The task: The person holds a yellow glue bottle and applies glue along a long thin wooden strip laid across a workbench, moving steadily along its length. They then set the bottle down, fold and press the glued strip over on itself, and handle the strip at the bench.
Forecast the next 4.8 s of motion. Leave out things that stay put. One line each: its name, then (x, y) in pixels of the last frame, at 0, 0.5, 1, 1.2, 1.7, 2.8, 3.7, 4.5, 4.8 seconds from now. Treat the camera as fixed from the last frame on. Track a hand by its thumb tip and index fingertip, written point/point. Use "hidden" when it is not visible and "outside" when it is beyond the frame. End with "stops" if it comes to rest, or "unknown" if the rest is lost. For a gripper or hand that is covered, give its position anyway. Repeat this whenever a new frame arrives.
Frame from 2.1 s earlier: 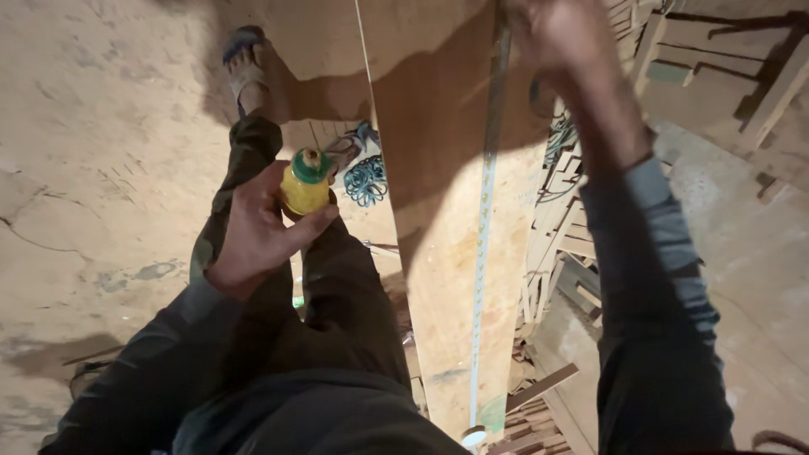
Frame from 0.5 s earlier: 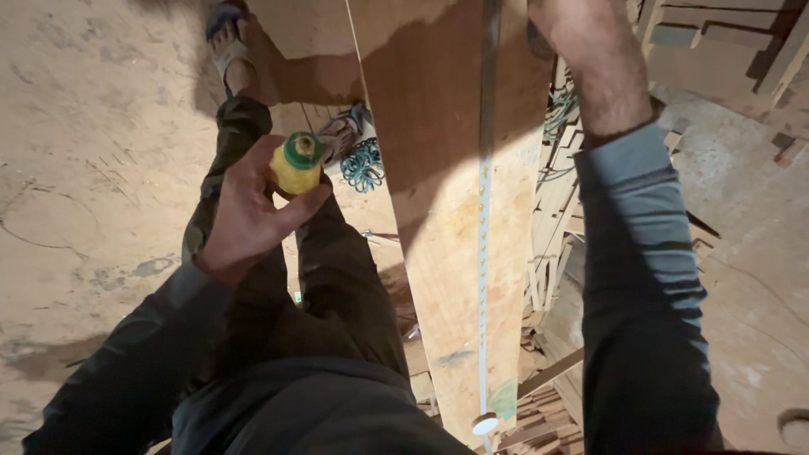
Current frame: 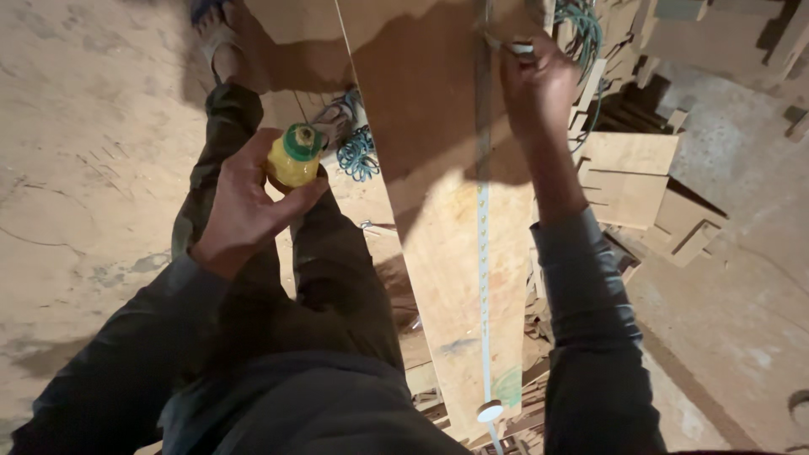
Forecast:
yellow glue bottle with green cap: (295, 157) (302, 157) (286, 153) (284, 156) (304, 163) (281, 196) (222, 125) (232, 157) (280, 192)
small white glue spreader strip: (511, 47) (501, 114) (496, 85) (494, 70) (487, 111) outside outside (488, 132) (490, 140)
left hand: (320, 185)/(304, 152) (327, 188)/(314, 160) (313, 183)/(300, 146) (311, 186)/(297, 150) (327, 194)/(316, 166) (307, 212)/(293, 169) (251, 155)/(240, 95) (263, 183)/(252, 134) (305, 216)/(295, 172)
right hand: (509, 48)/(507, 54) (511, 116)/(505, 118) unknown

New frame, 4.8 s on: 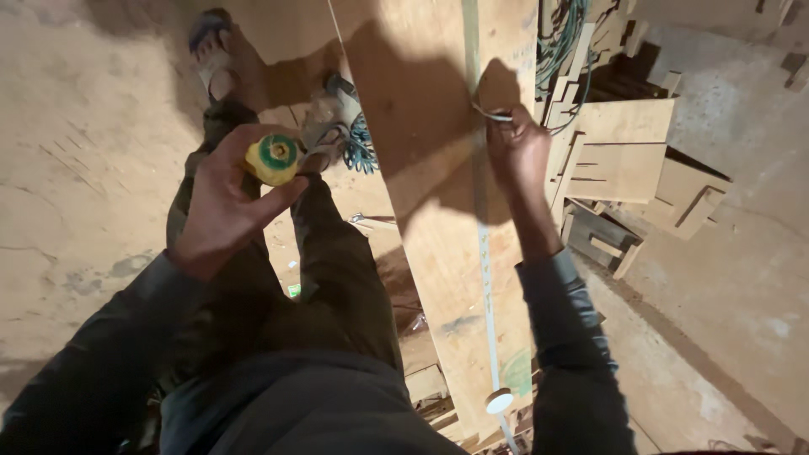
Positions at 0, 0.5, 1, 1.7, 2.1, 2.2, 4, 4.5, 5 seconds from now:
yellow glue bottle with green cap: (274, 159) (333, 200) (322, 203) (279, 191) (306, 213) (317, 227) (319, 267) (328, 265) (328, 266)
small white glue spreader strip: (492, 115) (471, 179) (495, 35) (488, 106) hidden hidden hidden (503, 122) (497, 156)
left hand: (302, 186)/(290, 138) (354, 221)/(345, 187) (343, 223)/(333, 184) (306, 214)/(296, 172) (332, 230)/(321, 195) (344, 241)/(333, 209) (340, 276)/(327, 251) (351, 273)/(339, 248) (352, 275)/(338, 250)
right hand: (490, 118)/(497, 118) (475, 208)/(471, 192) (500, 45)/(498, 50) (498, 107)/(491, 104) (499, 55)/(503, 66) (497, 86)/(494, 90) (494, 41)/(498, 42) (500, 128)/(492, 126) (495, 151)/(491, 149)

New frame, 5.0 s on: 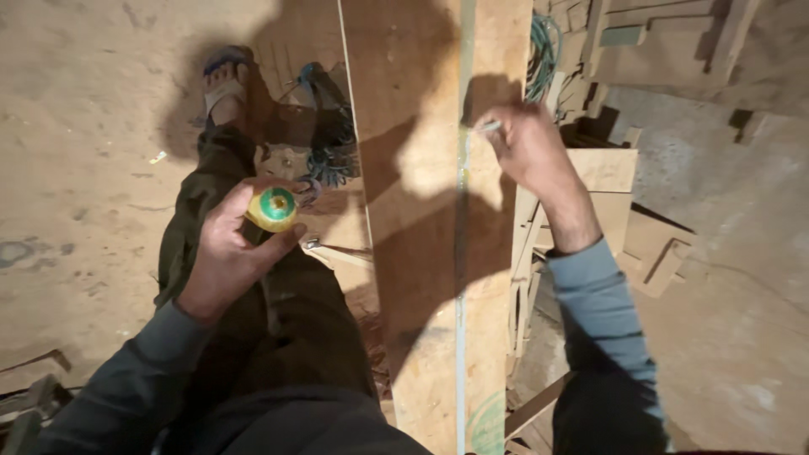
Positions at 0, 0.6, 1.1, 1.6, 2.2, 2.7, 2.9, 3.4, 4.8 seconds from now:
yellow glue bottle with green cap: (272, 209) (268, 211) (276, 212) (285, 225) (303, 257) (261, 284) (247, 285) (301, 268) (303, 253)
small white glue spreader strip: (487, 126) (499, 9) (481, 123) (486, 189) (456, 280) (469, 166) (464, 183) (469, 234) (475, 267)
left hand: (302, 227)/(289, 189) (297, 229)/(284, 191) (301, 234)/(293, 197) (309, 246)/(301, 209) (320, 282)/(316, 244) (296, 306)/(289, 264) (283, 304)/(271, 261) (322, 296)/(322, 252) (332, 279)/(320, 236)
right hand: (485, 122)/(481, 117) (510, 24)/(504, 12) (479, 136)/(482, 135) (482, 192)/(484, 184) (457, 284)/(460, 276) (471, 173)/(467, 162) (463, 188)/(461, 183) (466, 239)/(468, 231) (474, 268)/(477, 265)

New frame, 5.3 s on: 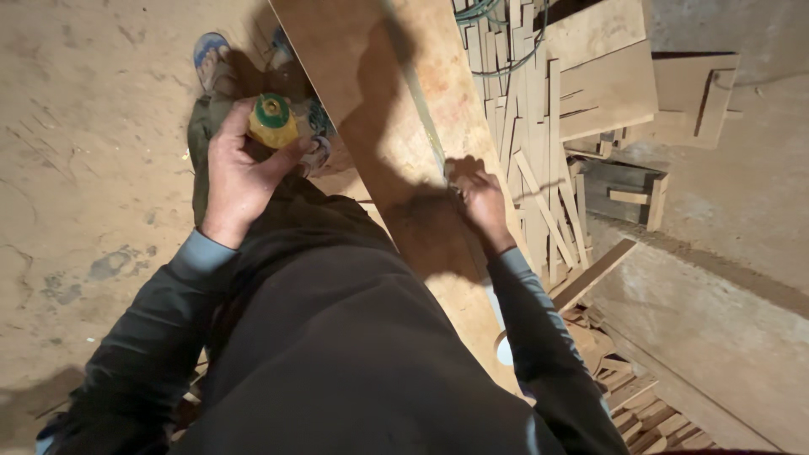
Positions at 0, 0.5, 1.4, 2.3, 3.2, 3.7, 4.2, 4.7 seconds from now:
yellow glue bottle with green cap: (273, 121) (262, 122) (248, 111) (274, 117) outside outside (268, 107) (345, 204)
small white glue spreader strip: (453, 185) (440, 112) (450, 145) (475, 221) (423, 42) (435, 110) (443, 157) (459, 200)
left hand: (305, 143)/(283, 105) (293, 146)/(267, 105) (280, 132)/(253, 99) (302, 140)/(285, 105) (211, 29)/(188, 4) (231, 39)/outside (297, 136)/(279, 100) (365, 223)/(353, 195)
right hand: (457, 187)/(457, 185) (448, 116)/(446, 117) (448, 152)/(443, 147) (483, 222)/(475, 220) (433, 56)/(420, 43) (445, 114)/(428, 110) (461, 160)/(441, 156) (482, 207)/(464, 205)

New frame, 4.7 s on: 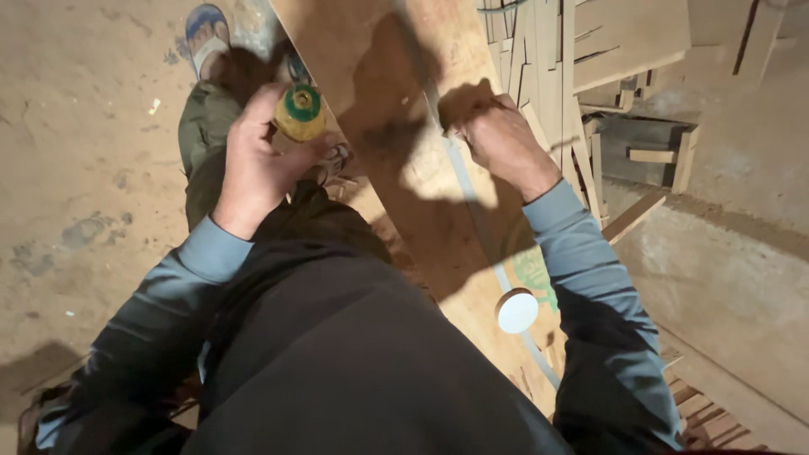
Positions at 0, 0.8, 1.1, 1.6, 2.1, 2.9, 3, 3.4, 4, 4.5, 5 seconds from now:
yellow glue bottle with green cap: (300, 114) (311, 139) (296, 143) (292, 145) (290, 163) (299, 136) (310, 142) (347, 170) (426, 225) (431, 220) (549, 209)
small white glue spreader strip: (453, 131) (471, 156) (444, 98) (455, 129) (432, 34) (465, 155) (481, 172) (481, 206) (428, 185) (464, 207) (347, 148)
left hand: (328, 141)/(309, 102) (340, 162)/(316, 124) (325, 165)/(298, 127) (319, 171)/(297, 130) (316, 183)/(292, 143) (327, 159)/(302, 120) (337, 166)/(317, 125) (368, 197)/(360, 162) (439, 262)/(456, 224) (461, 264)/(488, 212) (356, 176)/(370, 161)
right hand: (480, 139)/(459, 137) (474, 162)/(473, 163) (447, 107)/(452, 101) (458, 142)/(458, 137) (438, 41)/(430, 30) (466, 155)/(462, 150) (488, 169)/(478, 167) (483, 203)/(475, 190) (443, 202)/(434, 185) (454, 221)/(425, 199) (548, 211)/(579, 194)

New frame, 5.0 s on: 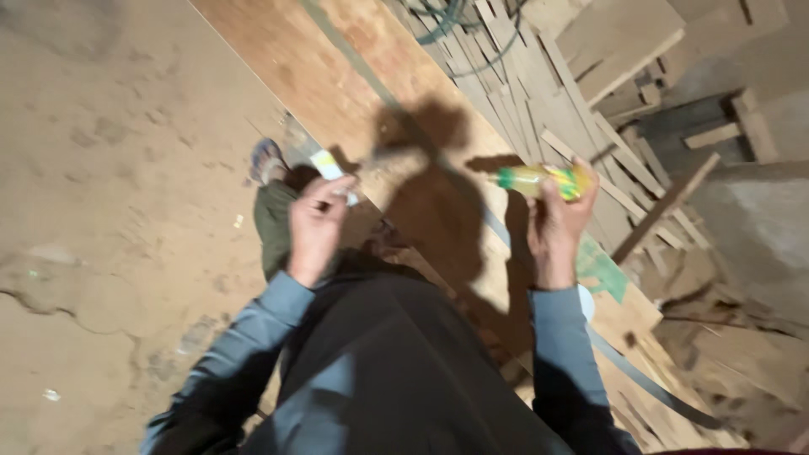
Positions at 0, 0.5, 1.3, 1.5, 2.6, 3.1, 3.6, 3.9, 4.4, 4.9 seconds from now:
yellow glue bottle with green cap: (544, 182) (468, 136) (467, 138) (465, 138) (470, 153) (500, 185) (533, 229) (546, 253) (581, 283) (468, 233)
small white glue spreader strip: (331, 172) (352, 175) (380, 177) (382, 178) (383, 182) (380, 183) (380, 182) (379, 184) (384, 190) (448, 179)
left hand: (346, 195)/(353, 179) (365, 201)/(371, 189) (393, 209)/(395, 189) (395, 209)/(397, 189) (396, 214)/(398, 194) (395, 216)/(396, 196) (392, 219)/(394, 196) (391, 215)/(393, 194) (397, 214)/(400, 198) (464, 260)/(467, 191)
right hand: (540, 182)/(571, 159) (456, 141)/(479, 104) (456, 141)/(474, 111) (454, 139)/(472, 110) (463, 154)/(475, 129) (494, 191)/(505, 167) (527, 235)/(544, 212) (542, 261)/(558, 236) (574, 281)/(599, 269) (482, 238)/(452, 224)

